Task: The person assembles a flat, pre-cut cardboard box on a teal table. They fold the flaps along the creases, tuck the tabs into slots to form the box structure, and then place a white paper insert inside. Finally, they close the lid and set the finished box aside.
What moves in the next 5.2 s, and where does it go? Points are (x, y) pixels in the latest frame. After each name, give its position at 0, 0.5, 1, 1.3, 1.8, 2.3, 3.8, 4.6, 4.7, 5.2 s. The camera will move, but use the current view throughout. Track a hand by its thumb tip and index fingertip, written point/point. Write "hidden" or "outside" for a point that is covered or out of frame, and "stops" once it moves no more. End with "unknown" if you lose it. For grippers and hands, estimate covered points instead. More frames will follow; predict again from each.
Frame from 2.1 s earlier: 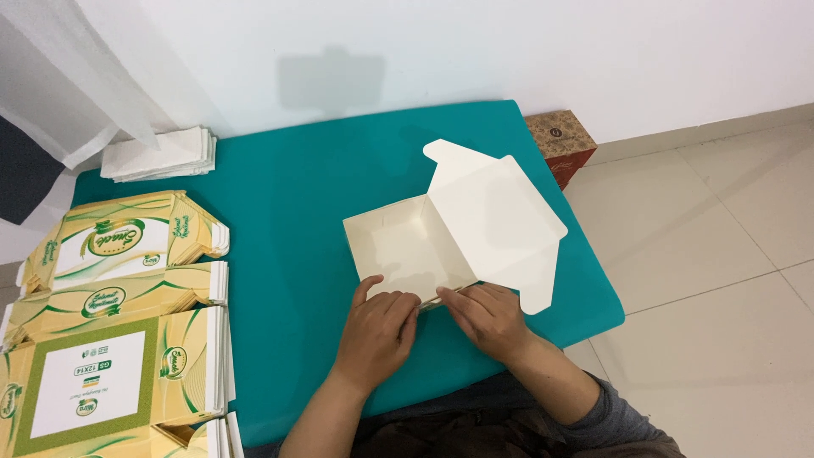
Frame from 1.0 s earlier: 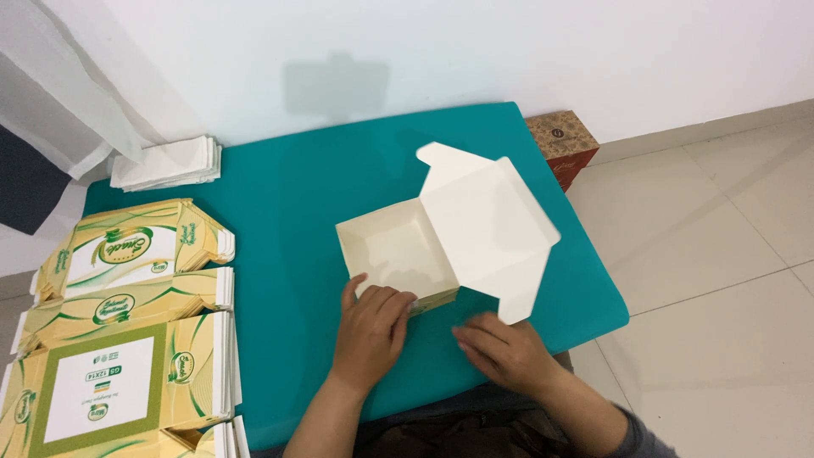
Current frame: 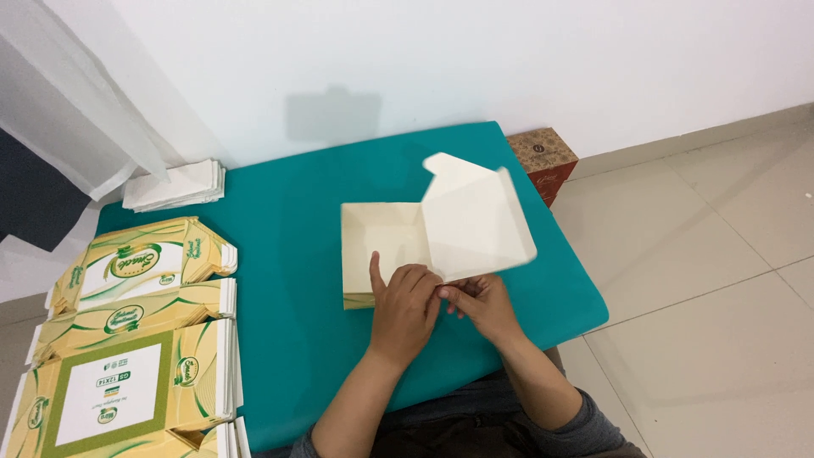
assembled yellow snack box: (420, 244) (413, 261) (409, 266) (392, 267) (375, 272) (385, 267) (407, 274) (420, 273) (424, 273) (410, 254)
left hand: (440, 291)/(440, 286) (435, 344)/(440, 335) (416, 311)/(440, 305) (401, 306)/(423, 295) (425, 314)/(433, 316) (417, 333)/(430, 343) (397, 359)/(396, 367) (406, 370)/(398, 388) (399, 367)/(392, 384) (332, 289)/(334, 295)
right hand: (442, 292)/(444, 288) (434, 298)/(440, 318) (428, 312)/(433, 347) (455, 311)/(450, 338) (441, 330)/(433, 352) (422, 339)/(432, 370) (436, 371)/(419, 372) (453, 306)/(446, 337) (454, 308)/(437, 331) (488, 300)/(480, 282)

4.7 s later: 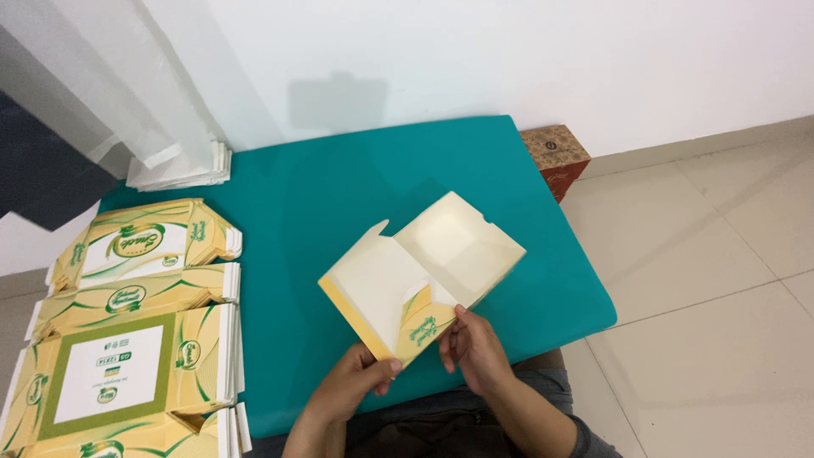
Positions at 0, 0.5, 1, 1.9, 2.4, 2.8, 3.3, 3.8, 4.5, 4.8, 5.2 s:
assembled yellow snack box: (430, 270) (417, 250) (398, 243) (402, 249) (396, 243) (425, 266) (417, 263) stops
white paper napkin: hidden hidden hidden hidden hidden (240, 272) (250, 319) (394, 325) (433, 296) stops
left hand: (400, 363)/(392, 379) (336, 281)/(338, 287) (243, 195)/(244, 199) (123, 176)/(121, 181) (146, 209)/(134, 210) (223, 278)/(208, 266) (222, 329)/(207, 309) (341, 341)/(337, 316) (392, 319)/(401, 309) (391, 318)/(402, 311) (393, 284)/(394, 283)
right hand: (458, 307)/(440, 329) (493, 301)/(487, 281) (402, 339)/(395, 315) (414, 323)/(407, 325) (417, 322)/(421, 303) (416, 347)/(421, 337) (376, 351)/(369, 323) (425, 305)/(428, 280) (460, 288)/(452, 285) (462, 288)/(454, 296) (453, 278)/(449, 278)

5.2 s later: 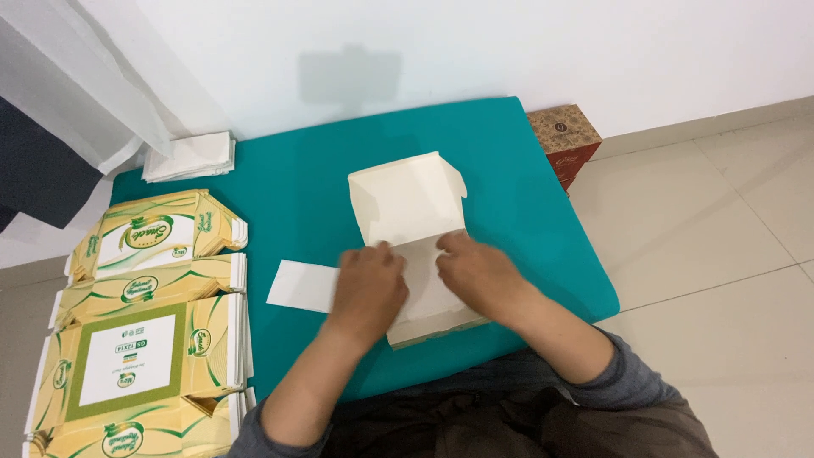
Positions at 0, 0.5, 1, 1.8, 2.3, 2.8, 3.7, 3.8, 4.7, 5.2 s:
assembled yellow snack box: (417, 251) (420, 255) (433, 284) (430, 283) (431, 287) (426, 290) (423, 285) stops
white paper napkin: (305, 286) (305, 286) (316, 284) (329, 362) (341, 436) stops
left hand: (393, 274)/(395, 273) (357, 218)/(344, 195) (359, 328)/(346, 282) unknown
right hand: (453, 268)/(450, 268) (461, 198)/(467, 170) (493, 260)/(487, 227) (489, 266)/(484, 239) (487, 266)/(482, 242) (488, 257)/(483, 241) (478, 289)/(475, 248) (479, 289)/(475, 249) (485, 321)/(472, 285) (485, 317)/(468, 297)

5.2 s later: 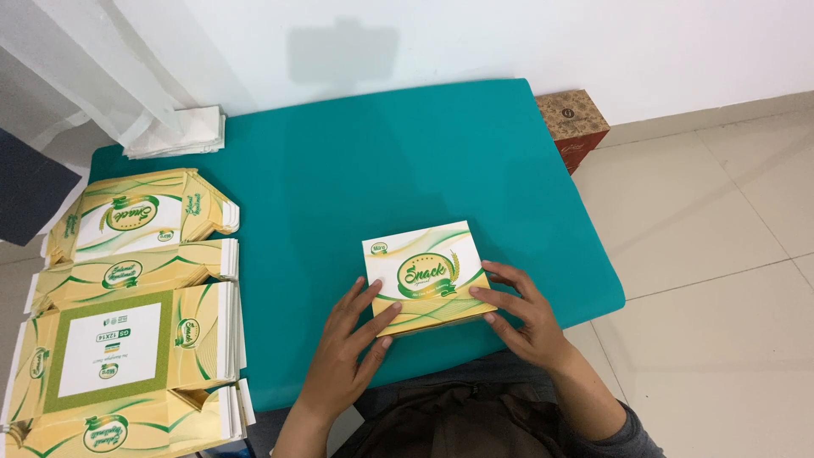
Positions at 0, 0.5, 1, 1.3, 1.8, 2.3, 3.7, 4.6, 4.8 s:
assembled yellow snack box: (427, 279) (426, 278) (460, 249) (499, 172) (481, 91) (481, 79) (454, 69) stops
left hand: (387, 339)/(399, 307) (388, 342)/(371, 297) (430, 315)/(395, 269) (464, 228)/(433, 188) (459, 144)/(432, 118) (462, 129)/(437, 103) (239, 365)/(173, 340) (206, 351)/(204, 375) (178, 352)/(179, 369)
right hand: (491, 312)/(474, 291) (490, 315)/(483, 284) (513, 313)/(519, 261) (539, 218)/(543, 179) (509, 111)/(520, 97) (502, 96)/(518, 81) (432, 354)/(417, 341) stops

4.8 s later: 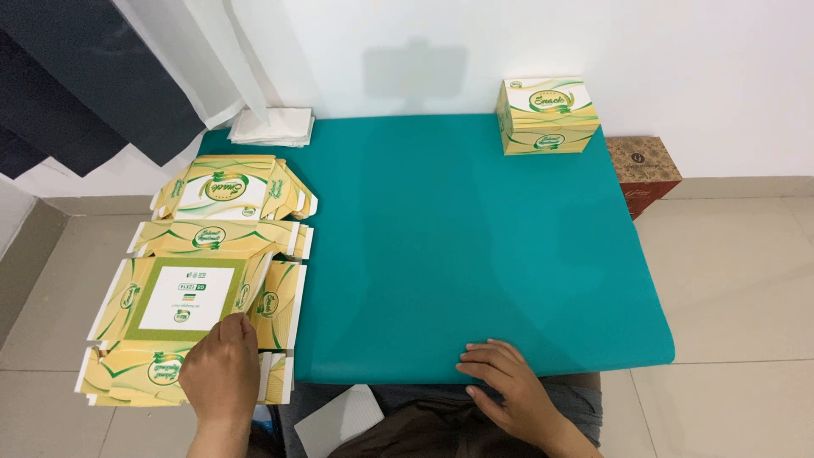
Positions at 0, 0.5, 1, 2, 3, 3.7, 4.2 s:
flat pre-cut cardboard box blank: (200, 260) (191, 260) (221, 150) (438, 235) (439, 228) stops
left hand: (242, 318)/(240, 333) (191, 306)/(185, 317) (73, 121)/(67, 123) (418, 326)/(424, 301) (463, 349)/(467, 317) (447, 339)/(445, 308) (379, 340)/(357, 307)
right hand: (467, 386)/(456, 369) (466, 387)/(454, 370) (474, 383)/(464, 360) (509, 306)/(526, 273) (463, 362)/(476, 299) (502, 345)/(516, 305) (443, 365)/(455, 312)

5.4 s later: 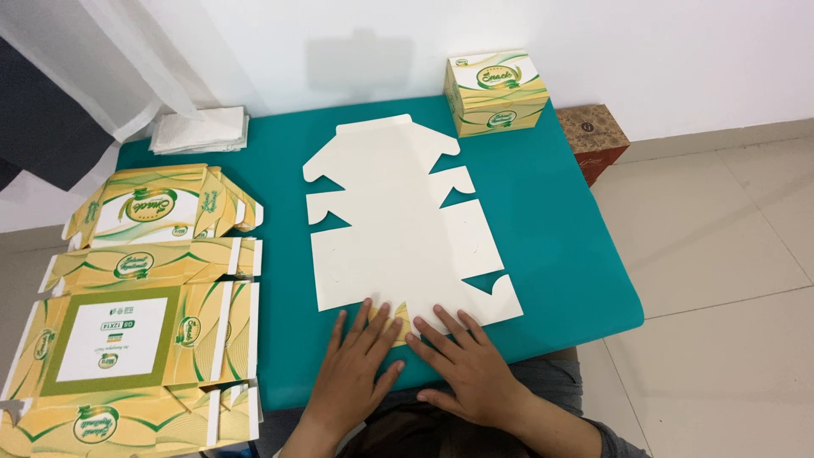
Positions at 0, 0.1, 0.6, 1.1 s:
left hand: (404, 362)/(401, 315) (405, 362)/(397, 316) (361, 346)/(362, 313) (385, 344)/(373, 317)
right hand: (415, 396)/(406, 336) (424, 387)/(415, 333) (494, 322)/(498, 294) (485, 324)/(481, 301)

